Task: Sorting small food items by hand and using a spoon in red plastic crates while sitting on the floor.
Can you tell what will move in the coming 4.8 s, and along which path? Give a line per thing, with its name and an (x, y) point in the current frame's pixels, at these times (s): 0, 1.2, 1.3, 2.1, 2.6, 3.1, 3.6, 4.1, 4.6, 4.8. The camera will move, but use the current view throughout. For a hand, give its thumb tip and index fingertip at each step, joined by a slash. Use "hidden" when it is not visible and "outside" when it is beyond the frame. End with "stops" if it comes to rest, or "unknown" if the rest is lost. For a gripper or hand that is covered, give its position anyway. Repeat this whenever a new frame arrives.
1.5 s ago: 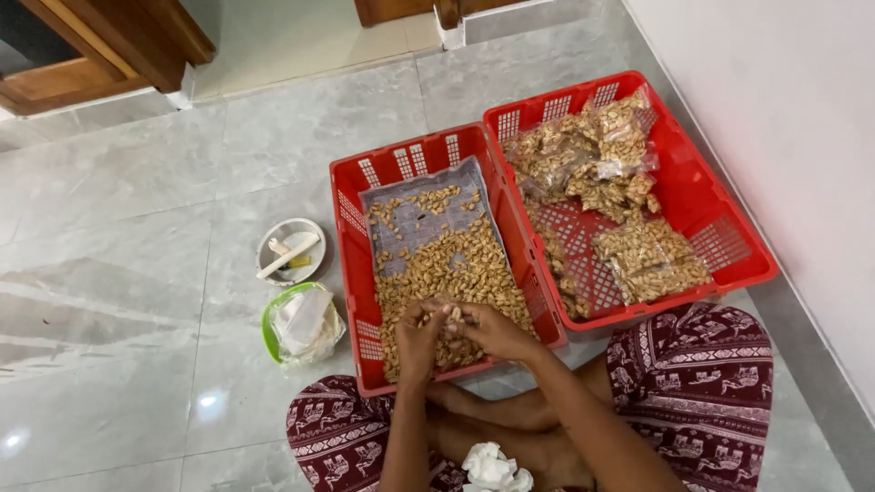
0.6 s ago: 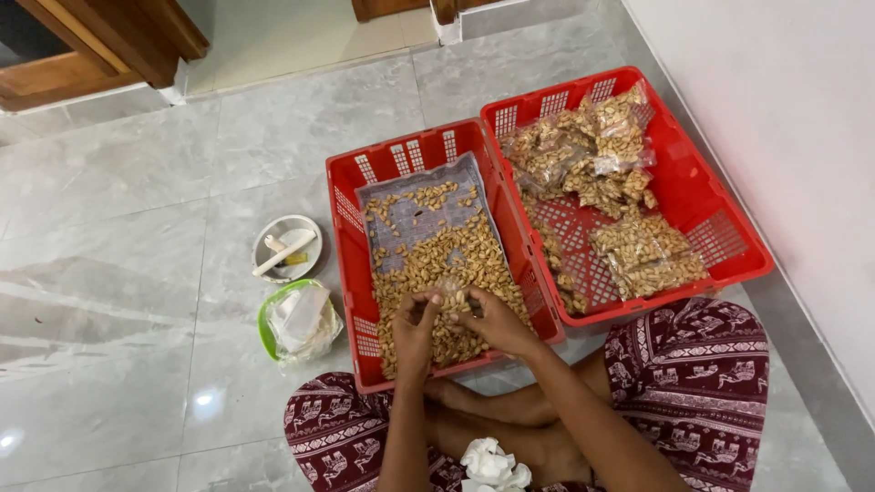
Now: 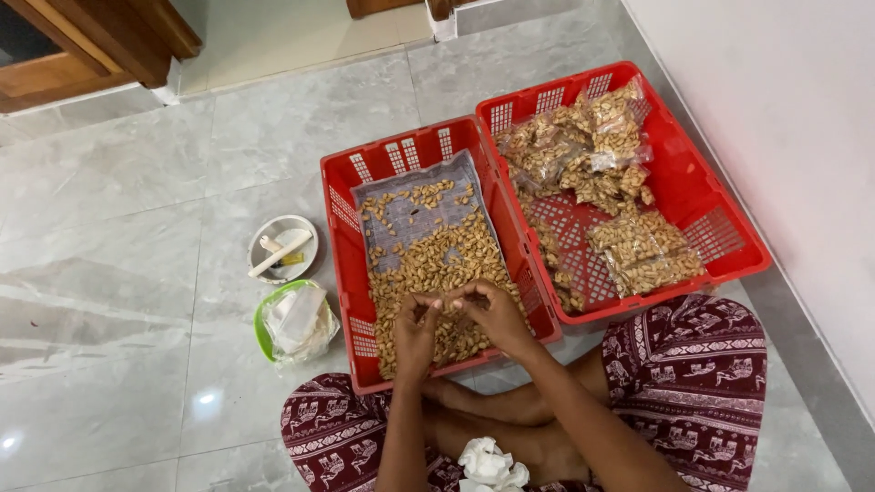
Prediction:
small filled clear bag of nuts: (448, 314) (452, 316) (451, 310) (544, 199) (529, 196) (531, 197) (529, 197) (530, 198) (536, 194) (536, 189)
left hand: (440, 302)/(441, 310) (443, 308)/(440, 305) (432, 303)/(433, 289) (425, 295)/(424, 283) stops
right hand: (455, 307)/(453, 301) (461, 306)/(459, 301) (462, 300)/(462, 297) (551, 196)/(552, 195) (533, 199)/(541, 211) (549, 195)/(545, 182) (542, 213)/(537, 206) (550, 212)/(533, 208) (557, 212)/(546, 195) (564, 183)/(554, 171)

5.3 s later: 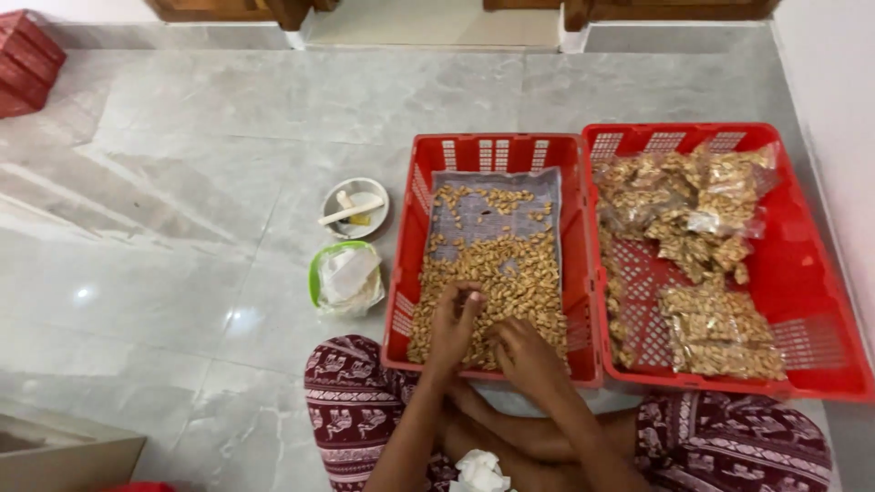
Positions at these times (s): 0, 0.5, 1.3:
left hand: (475, 295)/(479, 287) (374, 270)/(365, 255) (369, 272)/(364, 274)
right hand: (498, 346)/(489, 337) (501, 339)/(494, 333) (483, 450)/(484, 425)

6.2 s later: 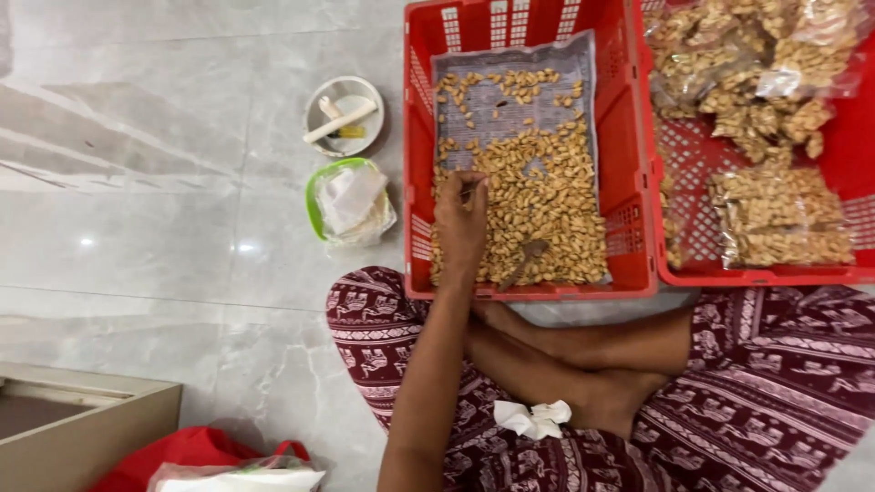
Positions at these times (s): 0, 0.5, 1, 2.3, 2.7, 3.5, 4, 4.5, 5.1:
crumpled white tissue: hidden hidden hidden (599, 295) hidden hidden hidden hidden (519, 397)

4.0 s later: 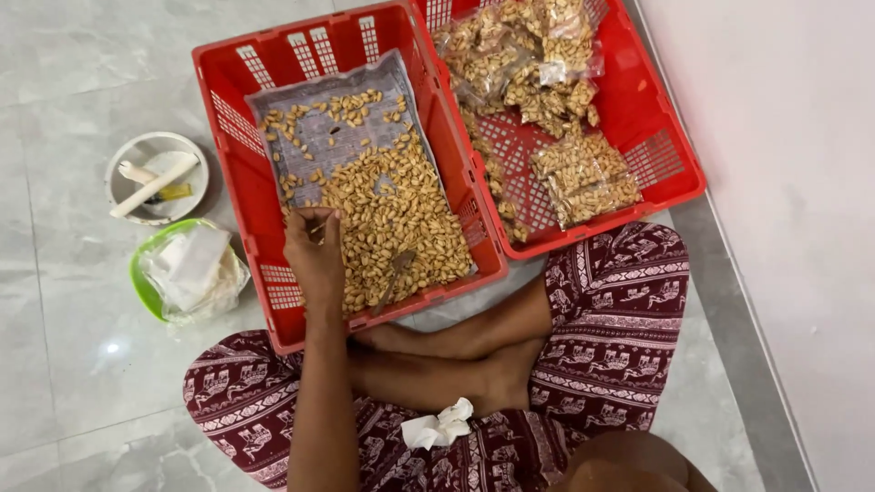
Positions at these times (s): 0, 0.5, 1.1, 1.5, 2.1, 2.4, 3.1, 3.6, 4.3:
small clear plastic pouch: (319, 227) (320, 225) (325, 225) (330, 228) (354, 224) (369, 224) (380, 234) stops
left hand: (335, 213)/(326, 218) (338, 211)/(329, 213) (340, 217)/(333, 209) (340, 218)/(340, 210) (365, 223)/(355, 207) (368, 221)/(360, 203) (391, 239)/(393, 209) (398, 241)/(407, 214) (409, 240)/(399, 218)

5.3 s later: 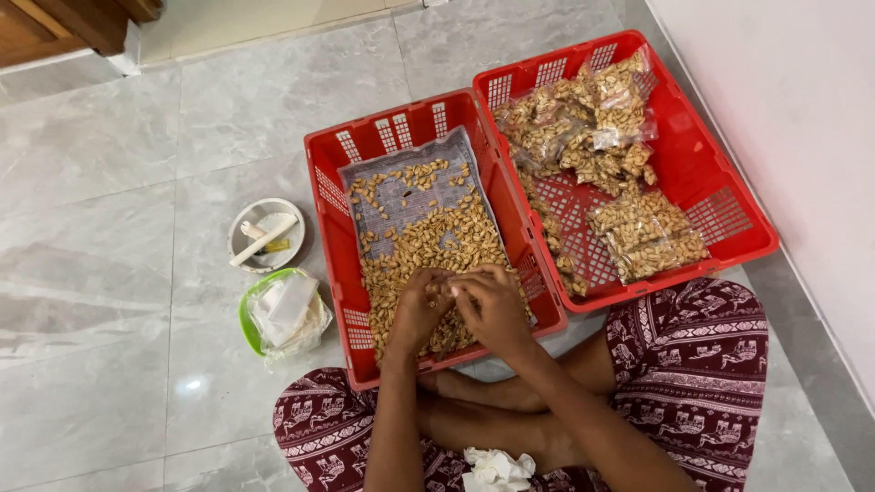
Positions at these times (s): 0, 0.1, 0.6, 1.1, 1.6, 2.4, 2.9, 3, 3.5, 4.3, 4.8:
metal spoon: hidden hidden (456, 316) (449, 339) (470, 295) (481, 287) (516, 259) (513, 259) (502, 262) (486, 267) (467, 268)
small clear plastic pouch: (444, 290) (446, 291) (425, 284) (409, 284) (406, 286) (413, 286) (417, 284) (418, 283) (426, 279) (442, 289) (451, 291)
left hand: (455, 299)/(452, 274) (453, 296)/(448, 271) (444, 282)/(433, 260) (412, 277)/(418, 258) (418, 275)/(419, 273) (422, 276)/(424, 270) (424, 274)/(422, 271) (426, 274)/(423, 273) (427, 269)/(427, 269) (449, 291)/(442, 278) (467, 303)/(458, 283)
right hand: (456, 290)/(448, 288) (465, 282)/(453, 280) (467, 313)/(449, 308) (460, 339)/(451, 335) (477, 276)/(473, 276) (498, 275)/(491, 278) (560, 246)/(554, 239) (556, 246)/(551, 238) (544, 250)/(537, 246) (519, 250)/(512, 248) (489, 244)/(482, 240)

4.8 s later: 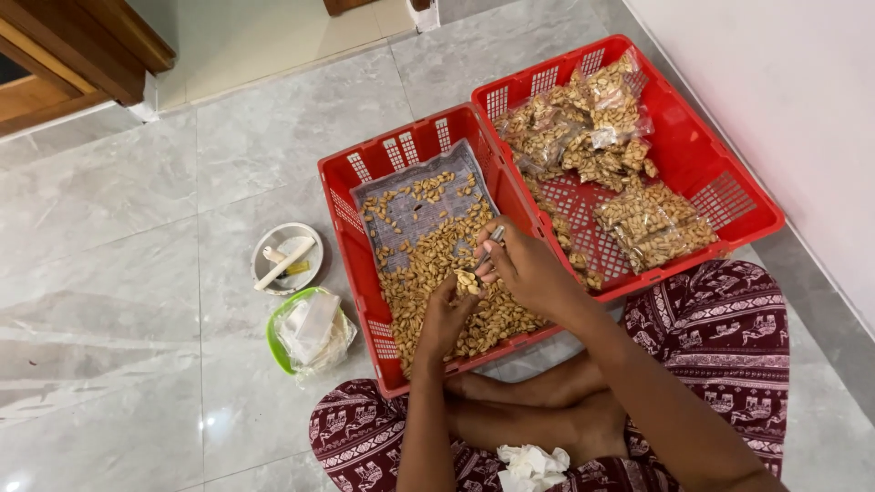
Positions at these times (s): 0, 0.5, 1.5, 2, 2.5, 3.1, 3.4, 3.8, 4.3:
metal spoon: (480, 260) (469, 282) (468, 281) (465, 279) (474, 274) (491, 298) (500, 294) (518, 250) (486, 243)
small clear plastic pouch: (463, 292) (461, 299) (458, 302) (454, 300) (443, 295) (445, 297) (445, 299) (459, 308) (466, 312)
left hand: (480, 303)/(470, 284) (478, 298)/(473, 278) (480, 302)/(473, 291) (478, 301)/(472, 286) (453, 288)/(452, 276) (454, 291)/(457, 277) (457, 293)/(456, 279) (476, 313)/(475, 299) (486, 326)/(489, 306)
right hand: (498, 239)/(490, 236) (478, 267)/(470, 269) (473, 275)/(468, 274) (472, 275)/(468, 274) (493, 258)/(482, 261) (503, 274)/(494, 284) (517, 263)/(506, 271) (557, 215)/(546, 222) (502, 202)/(492, 212)

